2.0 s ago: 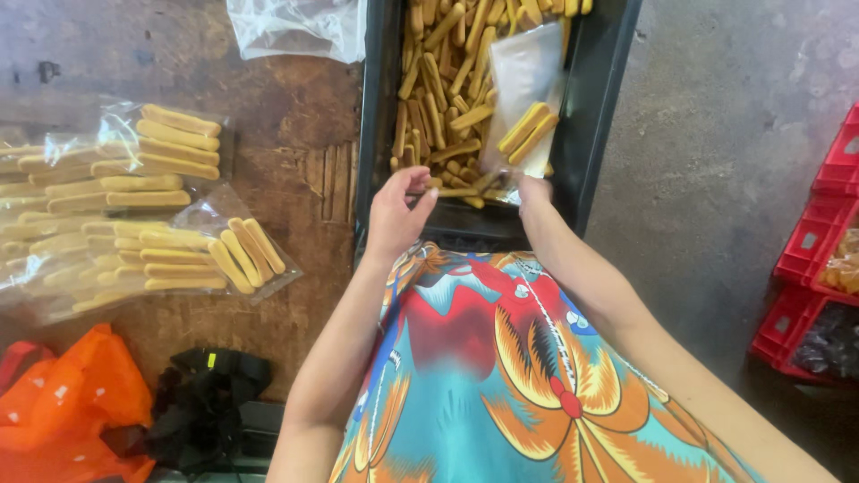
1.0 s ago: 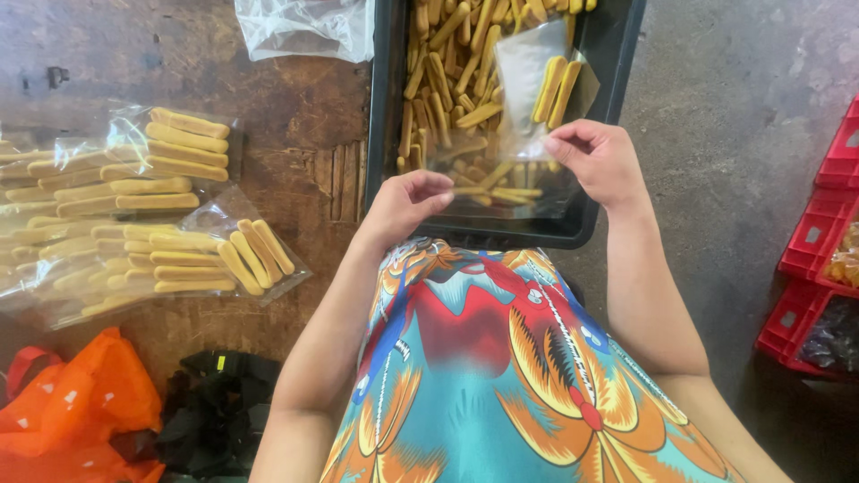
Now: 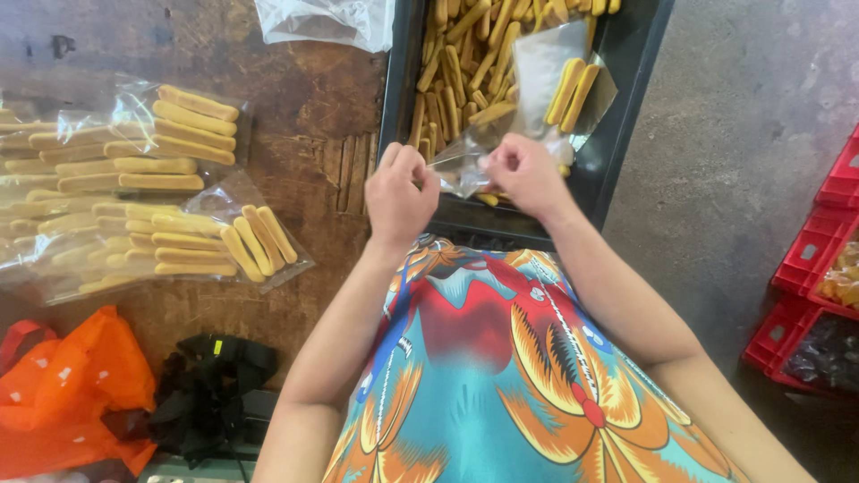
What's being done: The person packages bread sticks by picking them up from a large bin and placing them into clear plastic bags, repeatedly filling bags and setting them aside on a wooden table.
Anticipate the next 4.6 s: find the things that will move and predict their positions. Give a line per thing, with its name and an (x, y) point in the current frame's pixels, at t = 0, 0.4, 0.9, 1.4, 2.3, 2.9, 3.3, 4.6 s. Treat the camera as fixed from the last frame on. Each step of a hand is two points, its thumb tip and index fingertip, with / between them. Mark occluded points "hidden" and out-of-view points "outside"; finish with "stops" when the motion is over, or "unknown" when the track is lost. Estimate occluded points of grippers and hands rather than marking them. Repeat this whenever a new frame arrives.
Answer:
clear plastic bag: (467, 158) (384, 168) (356, 173) (364, 174) (496, 123) (471, 137) (468, 138) (490, 165)
bunch of bread sticks: hidden hidden hidden (434, 93) (501, 213) (480, 210) (475, 197) (487, 176)
left hand: (435, 166)/(426, 178) (361, 190)/(364, 159) (319, 218)/(315, 183) (334, 209)/(333, 176) (444, 209)/(480, 173) (447, 197)/(470, 175) (442, 198)/(464, 176) (483, 209)/(473, 169)
right hand: (482, 164)/(502, 171) (443, 160)/(446, 150) (423, 99)/(464, 101) (430, 108)/(440, 91) (493, 215)/(478, 222) (483, 196)/(460, 203) (483, 200)/(462, 195) (481, 224)/(464, 206)

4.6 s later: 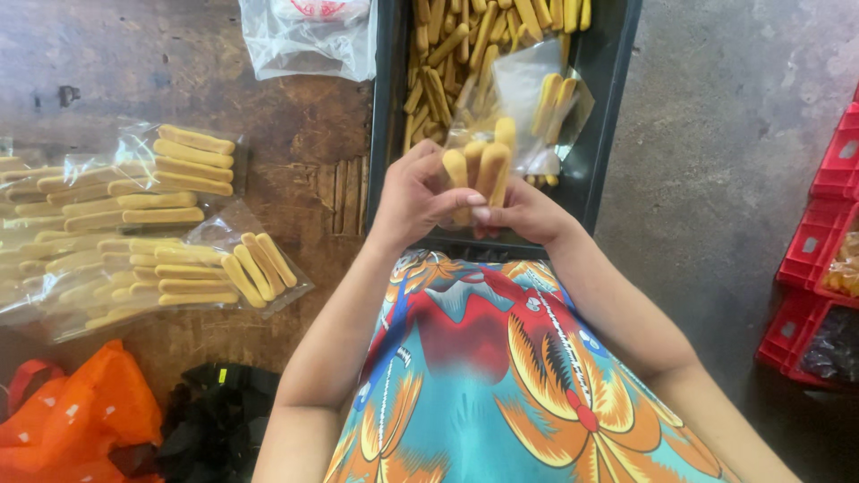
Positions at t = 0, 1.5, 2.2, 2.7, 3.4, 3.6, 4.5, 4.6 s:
clear plastic bag: (481, 158) (454, 174) (448, 186) (215, 159) outside (36, 283) (148, 193) (156, 190)
bunch of bread sticks: (479, 169) (459, 184) (448, 190) (229, 162) outside (42, 280) (158, 192) (164, 189)
left hand: (477, 199)/(465, 162) (443, 183)/(444, 156) (414, 173)/(409, 160) (159, 168)/(168, 173) outside outside (101, 202)/(108, 196) (93, 207)/(95, 204)
right hand: (478, 216)/(461, 203) (466, 196)/(459, 173) (465, 207)/(460, 179) (395, 174)/(403, 166) (108, 135)/(119, 94) (119, 150)/(132, 131) (77, 167)/(101, 143) (147, 192)/(145, 146)

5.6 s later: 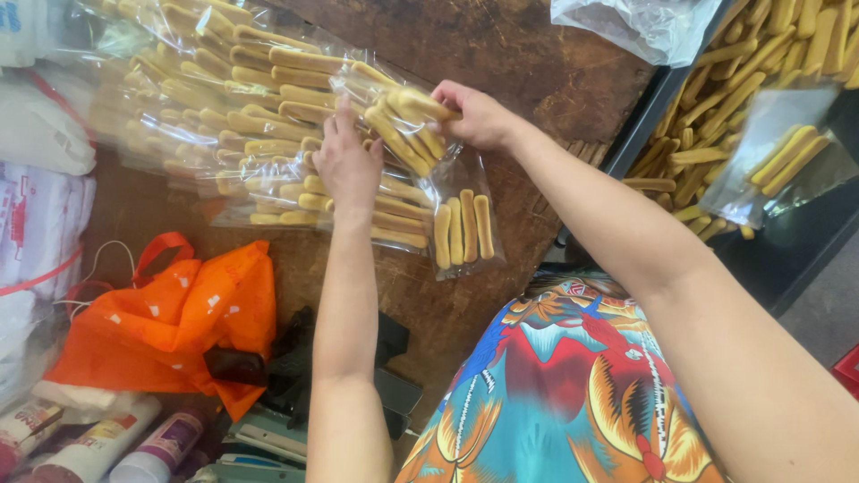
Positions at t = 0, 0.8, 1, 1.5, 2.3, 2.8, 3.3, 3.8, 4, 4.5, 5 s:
clear plastic bag: (400, 123) (402, 124) (412, 137) stops
bunch of bread sticks: (407, 127) (408, 127) (420, 140) stops
clear bag of four bread sticks: (463, 224) (463, 224) (475, 244) (465, 262) stops
clear plastic bag: hidden hidden hidden hidden hidden (781, 180) (773, 185) (797, 226) (805, 266) (799, 232) outside
left hand: (380, 143)/(341, 94) (398, 137)/(384, 78) (397, 127)/(420, 82) (410, 156)/(407, 104) (645, 229)/(644, 199) (729, 254)/(739, 228) (732, 262)/(741, 236) (785, 282)/(827, 229) (758, 274)/(762, 259) (717, 243)/(705, 235) (747, 263)/(721, 222)
right hand: (429, 129)/(431, 115) (462, 174)/(494, 154) (481, 221)/(501, 211) (518, 265)/(530, 247) (752, 216)/(749, 200) (756, 211)/(767, 187) (752, 211)/(749, 208) (785, 267)/(782, 260) (837, 268)/(829, 264) outside outside

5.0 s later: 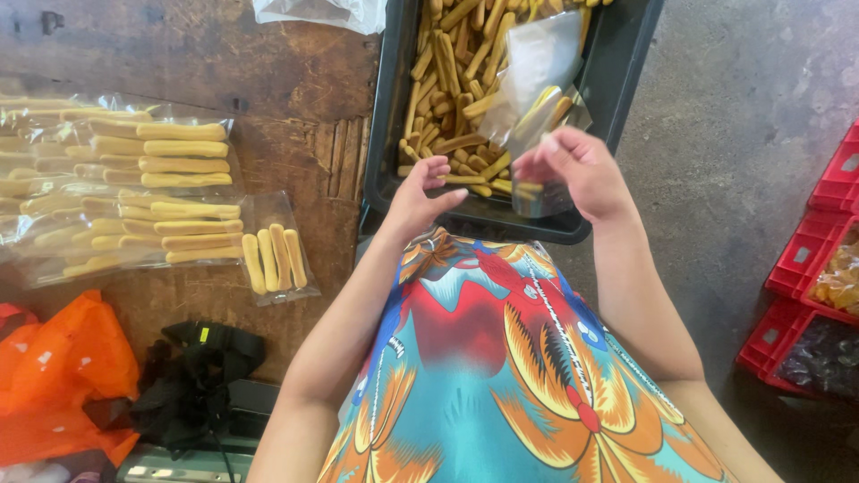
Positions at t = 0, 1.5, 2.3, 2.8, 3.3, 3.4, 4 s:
clear plastic bag: (540, 161) (449, 140) (399, 157) (399, 148) (404, 164) (400, 166) (416, 133)
bunch of bread sticks: (542, 111) (542, 111) (550, 93) outside outside outside (582, 26)
left hand: (461, 194)/(444, 163) (428, 173)/(412, 187) (371, 184)/(380, 153) (371, 171)/(378, 139) (378, 189)/(384, 159) (378, 193)/(384, 164) (389, 170)/(393, 130)
right hand: (555, 134)/(546, 151) (475, 169)/(487, 176) (520, 103)/(554, 108) outside outside outside (570, 49)/(554, 32)

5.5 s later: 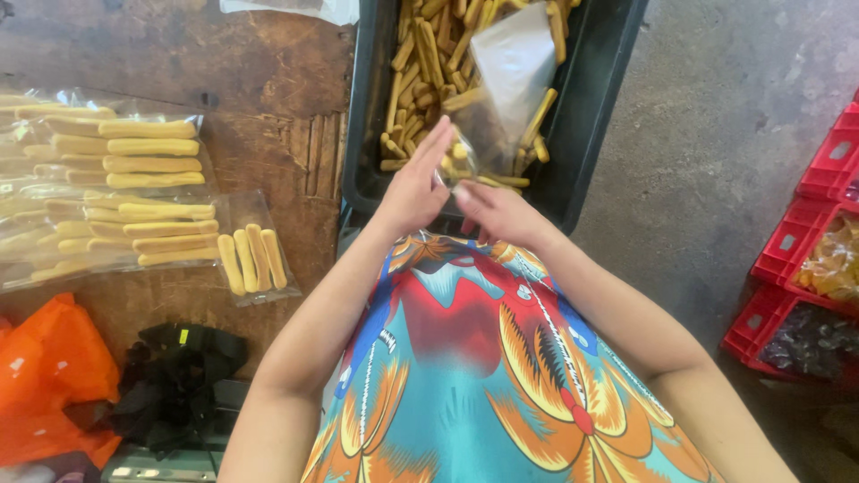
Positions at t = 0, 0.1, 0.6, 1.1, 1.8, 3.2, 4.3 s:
clear plastic bag: (459, 158) (452, 154) (479, 175) (499, 135) (439, 134) (421, 134) (132, 140)
bunch of bread sticks: (456, 158) (445, 151) (461, 189) (487, 161) (444, 153) (425, 156) (148, 142)
left hand: (437, 185)/(453, 128) (439, 180)/(445, 116) (461, 230)/(484, 190) (468, 187)/(473, 138) (455, 185)/(441, 145) (428, 176)/(420, 142) (118, 137)/(124, 131)
right hand: (468, 185)/(457, 198) (451, 222)/(463, 200) (546, 149)/(519, 149) (519, 175)/(462, 158) (472, 175)/(456, 141) (463, 171)/(443, 133) (330, 176)/(332, 140)

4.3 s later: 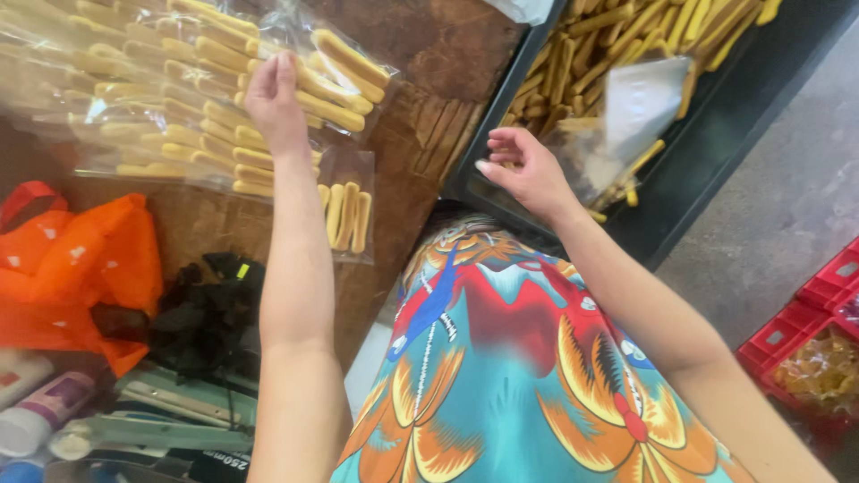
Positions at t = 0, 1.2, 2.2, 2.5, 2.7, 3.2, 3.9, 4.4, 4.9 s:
clear plastic bag: (329, 74) (303, 70) (370, 90) stops
bunch of bread sticks: (340, 81) (308, 75) (374, 94) stops
clear plastic bag: hidden (600, 157) (619, 160) (627, 172) (617, 190) (619, 196) (620, 213) (625, 190) (617, 177)
left hand: (283, 60)/(289, 56) (322, 87)/(295, 45) (538, 170)/(544, 124) (586, 207)/(612, 186) (577, 200)/(565, 189) (574, 197)/(579, 146) (591, 226)/(583, 212) (580, 208)/(568, 204) (603, 217)/(581, 215)
right hand: (484, 169)/(493, 134) (591, 184)/(599, 175) (629, 171)/(634, 171) (605, 221)/(606, 215) (650, 202)/(647, 200) (671, 191)/(659, 199) (658, 210)/(658, 207) (685, 183)/(675, 188) (615, 212)/(615, 194)

